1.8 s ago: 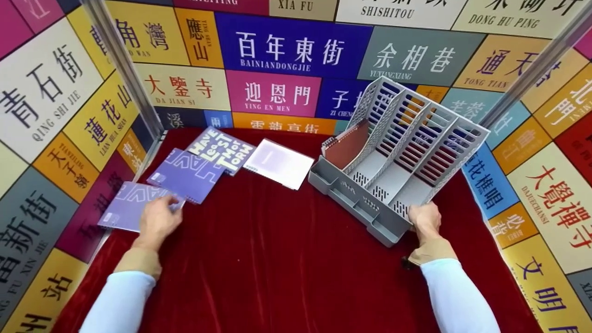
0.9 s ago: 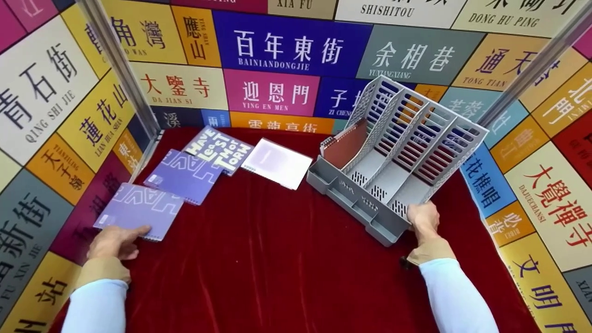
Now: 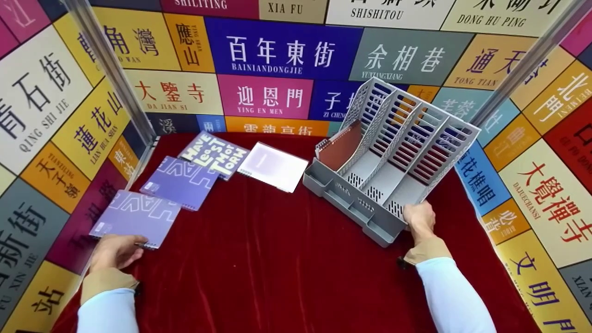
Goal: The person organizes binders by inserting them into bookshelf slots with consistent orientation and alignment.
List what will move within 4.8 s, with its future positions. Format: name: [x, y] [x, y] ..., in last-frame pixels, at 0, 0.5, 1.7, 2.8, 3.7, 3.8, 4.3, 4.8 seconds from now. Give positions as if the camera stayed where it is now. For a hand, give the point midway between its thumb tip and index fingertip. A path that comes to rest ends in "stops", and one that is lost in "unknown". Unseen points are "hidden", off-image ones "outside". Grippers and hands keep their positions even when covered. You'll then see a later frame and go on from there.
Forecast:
light purple spiral notebook: [135, 218] [135, 217] [120, 202] [174, 179] [223, 162] [231, 161] [256, 157] [283, 155]
left hand: [151, 239] [148, 231] [130, 201] [162, 171] [214, 154] [219, 151] [246, 145] [274, 141]

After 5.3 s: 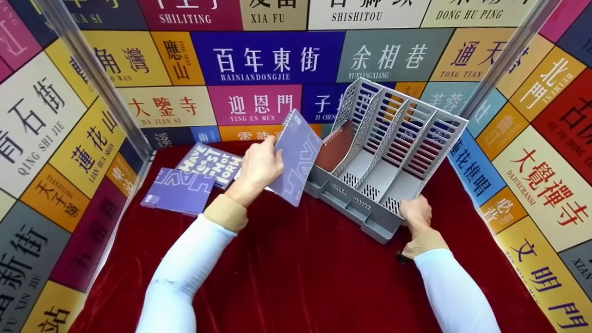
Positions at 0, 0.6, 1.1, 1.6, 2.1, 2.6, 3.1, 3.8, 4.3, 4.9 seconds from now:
light purple spiral notebook: [295, 158] [321, 157] [339, 157] [353, 151] [360, 144] [366, 138] [366, 145] [361, 152] [356, 157] [357, 158]
left hand: [286, 144] [313, 142] [331, 143] [344, 139] [353, 133] [357, 134] [358, 145] [358, 149] [348, 152] [346, 156]

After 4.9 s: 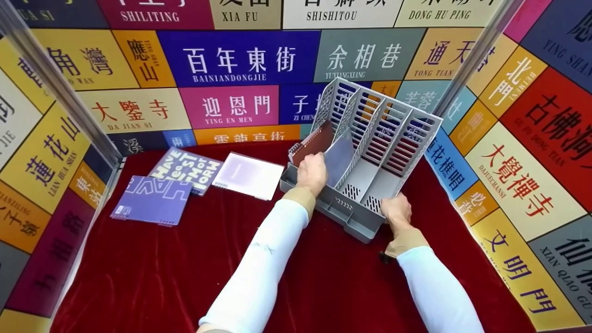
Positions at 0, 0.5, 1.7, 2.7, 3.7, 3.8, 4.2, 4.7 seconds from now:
left hand: [327, 157] [323, 164] [312, 178] [282, 178] [237, 184] [231, 184] [206, 191] [182, 210]

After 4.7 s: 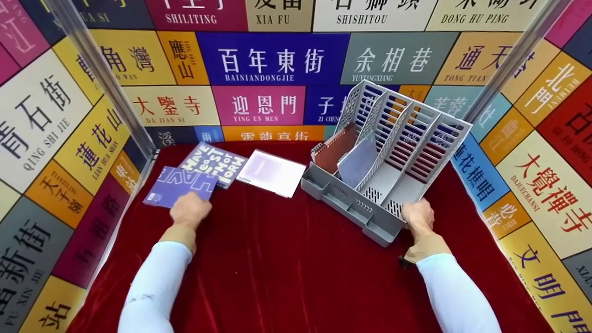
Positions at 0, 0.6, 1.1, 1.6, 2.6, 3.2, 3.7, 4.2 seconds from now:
dark purple spiral notebook: [179, 188] [180, 190] [178, 187] [179, 187] [176, 183] [180, 169] [191, 164] [211, 164]
left hand: [208, 201] [199, 213] [189, 204] [184, 198] [177, 187] [182, 177] [192, 171] [207, 169]

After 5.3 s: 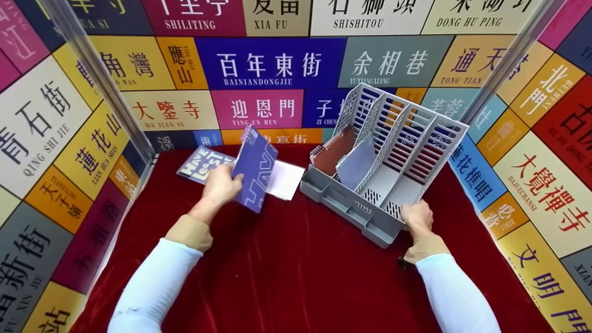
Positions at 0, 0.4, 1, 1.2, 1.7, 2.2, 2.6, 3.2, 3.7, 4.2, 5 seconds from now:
dark purple spiral notebook: [253, 169] [271, 167] [295, 164] [302, 165] [325, 160] [344, 157] [353, 155] [359, 149] [361, 151] [361, 160] [357, 164]
left hand: [247, 169] [264, 165] [287, 164] [294, 164] [316, 160] [334, 156] [345, 154] [350, 146] [353, 156] [351, 161] [344, 168]

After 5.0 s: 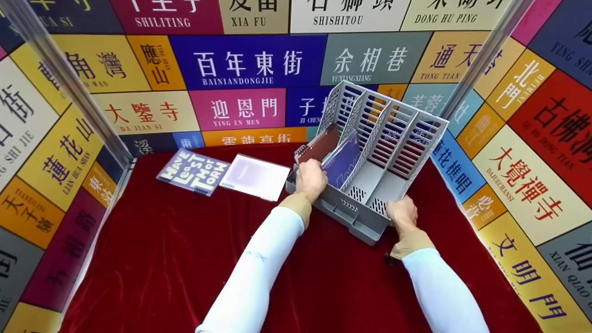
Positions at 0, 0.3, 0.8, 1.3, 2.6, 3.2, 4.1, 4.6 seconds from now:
left hand: [330, 167] [333, 168] [331, 171] [335, 171] [299, 183] [269, 193] stops

